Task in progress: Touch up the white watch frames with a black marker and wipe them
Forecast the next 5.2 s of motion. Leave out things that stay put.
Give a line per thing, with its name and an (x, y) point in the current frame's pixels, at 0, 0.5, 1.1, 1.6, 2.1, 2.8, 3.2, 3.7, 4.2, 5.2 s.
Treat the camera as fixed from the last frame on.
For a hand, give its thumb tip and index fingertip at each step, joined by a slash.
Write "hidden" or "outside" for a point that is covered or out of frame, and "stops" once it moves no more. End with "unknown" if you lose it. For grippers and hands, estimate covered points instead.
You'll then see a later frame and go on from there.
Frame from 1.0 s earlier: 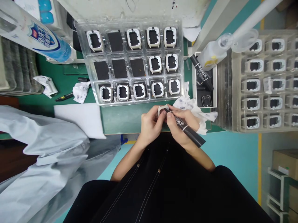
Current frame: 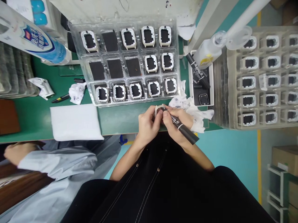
black marker: (182, 128) (180, 127) (181, 126) (188, 126) (187, 134) (186, 132) (187, 128) (217, 152) (216, 122) (215, 120)
left hand: (162, 110)/(157, 119) (161, 110)/(157, 119) (162, 109)/(157, 119) (168, 109)/(163, 111) (165, 110)/(162, 115) (164, 110)/(159, 116) (164, 111)/(161, 115) (164, 110)/(160, 115) (164, 112)/(162, 118) (165, 113)/(164, 118)
right hand: (163, 114)/(163, 115) (163, 112)/(163, 115) (163, 112)/(163, 114) (169, 112)/(171, 118) (165, 120)/(168, 120) (164, 122)/(169, 120) (168, 116)/(171, 119) (196, 140)/(198, 135) (207, 116)/(203, 113) (208, 119)/(202, 112)

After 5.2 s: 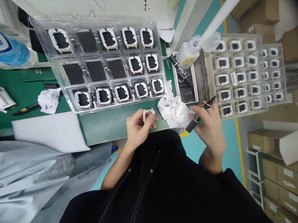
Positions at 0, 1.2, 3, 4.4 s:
black marker: (201, 115) (213, 116) (233, 79) (208, 48)
large white wiping cloth: (175, 111) (180, 112) (187, 103) (187, 96)
right hand: (195, 115)/(189, 108) (201, 112)/(202, 112) (228, 46)/(225, 61) (207, 46)/(209, 47)

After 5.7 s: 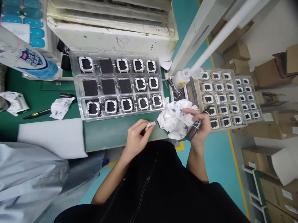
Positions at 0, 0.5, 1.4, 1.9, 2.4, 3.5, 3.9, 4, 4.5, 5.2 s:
black marker: (197, 126) (200, 128) (169, 132) (167, 131) (171, 133) (166, 130) (161, 132) (162, 130) (166, 130) (163, 130)
large white wiping cloth: (176, 118) (176, 119) (170, 120) (170, 119) (168, 120) (170, 121) (170, 121) (171, 120) (168, 121) (168, 120)
left hand: (152, 126)/(154, 128) (153, 125)/(154, 128) (152, 125)/(151, 130) (152, 125)/(152, 128) (154, 126)/(151, 133) (153, 125)/(148, 135) (152, 126)/(146, 136) (152, 126)/(147, 136) (150, 126)/(148, 130) (150, 126)/(148, 130)
right hand: (187, 119)/(193, 122) (191, 121)/(196, 127) (161, 129)/(164, 135) (161, 130)/(163, 133) (157, 129)/(166, 135) (156, 123)/(163, 132) (152, 126)/(158, 132) (153, 124)/(159, 131) (153, 120)/(163, 131) (150, 122)/(160, 131)

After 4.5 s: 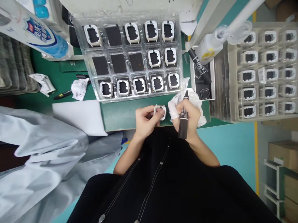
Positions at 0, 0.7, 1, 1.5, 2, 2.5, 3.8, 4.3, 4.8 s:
black marker: (184, 115) (181, 115) (176, 114) (188, 114) (181, 114) (178, 116) (191, 118) (190, 115) (188, 116)
white watch frame: (160, 112) (159, 112) (160, 112) (161, 112) (162, 112) (161, 112) (158, 109) (149, 90) (101, 62)
left hand: (166, 110)/(163, 115) (166, 110)/(162, 115) (166, 110)/(161, 119) (166, 110)/(164, 116) (167, 110)/(162, 119) (167, 111)/(160, 121) (163, 108)/(162, 110) (155, 88)/(150, 85) (98, 58)/(91, 60)
right hand: (169, 104)/(180, 116) (165, 105)/(177, 116) (165, 108)/(173, 115) (173, 102)/(184, 114) (169, 107)/(178, 115) (166, 110)/(174, 116) (178, 106)/(185, 116) (175, 108)/(185, 117) (173, 110)/(183, 117)

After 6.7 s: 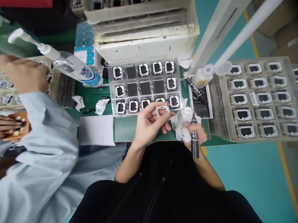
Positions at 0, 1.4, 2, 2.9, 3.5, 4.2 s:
black marker: (195, 136) (193, 135) (201, 136) (193, 136) (187, 135) (190, 137)
white watch frame: (162, 111) (169, 127) (171, 129) (169, 128) stops
left hand: (174, 113)/(167, 106) (175, 129)/(176, 124) (180, 132)/(178, 126) (177, 130)/(175, 125) stops
right hand: (179, 128)/(187, 134) (171, 124)/(187, 133) (181, 122)/(194, 132) (181, 123)/(190, 134) (172, 125)/(184, 135) (173, 126)/(185, 136)

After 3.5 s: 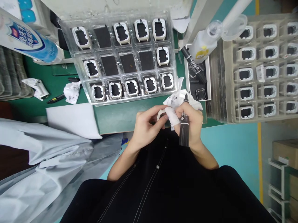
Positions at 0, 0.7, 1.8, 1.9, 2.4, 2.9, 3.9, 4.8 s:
black marker: (184, 121) (188, 123) (206, 115) (209, 119) (208, 126) (197, 126) (181, 127) (179, 126)
white watch frame: (162, 115) (162, 115) (154, 111) (155, 111) (155, 110) (154, 111) (157, 111) (157, 111)
left hand: (170, 116)/(170, 109) (170, 117)/(170, 110) (164, 111)/(160, 106) (164, 111)/(160, 106) (164, 109)/(160, 105) (163, 111)/(160, 106) (161, 112)/(161, 107) (160, 113)/(161, 108)
right hand: (166, 111)/(180, 121) (168, 112)/(182, 122) (192, 109)/(202, 101) (192, 111)/(204, 104) (194, 114)/(200, 102) unknown

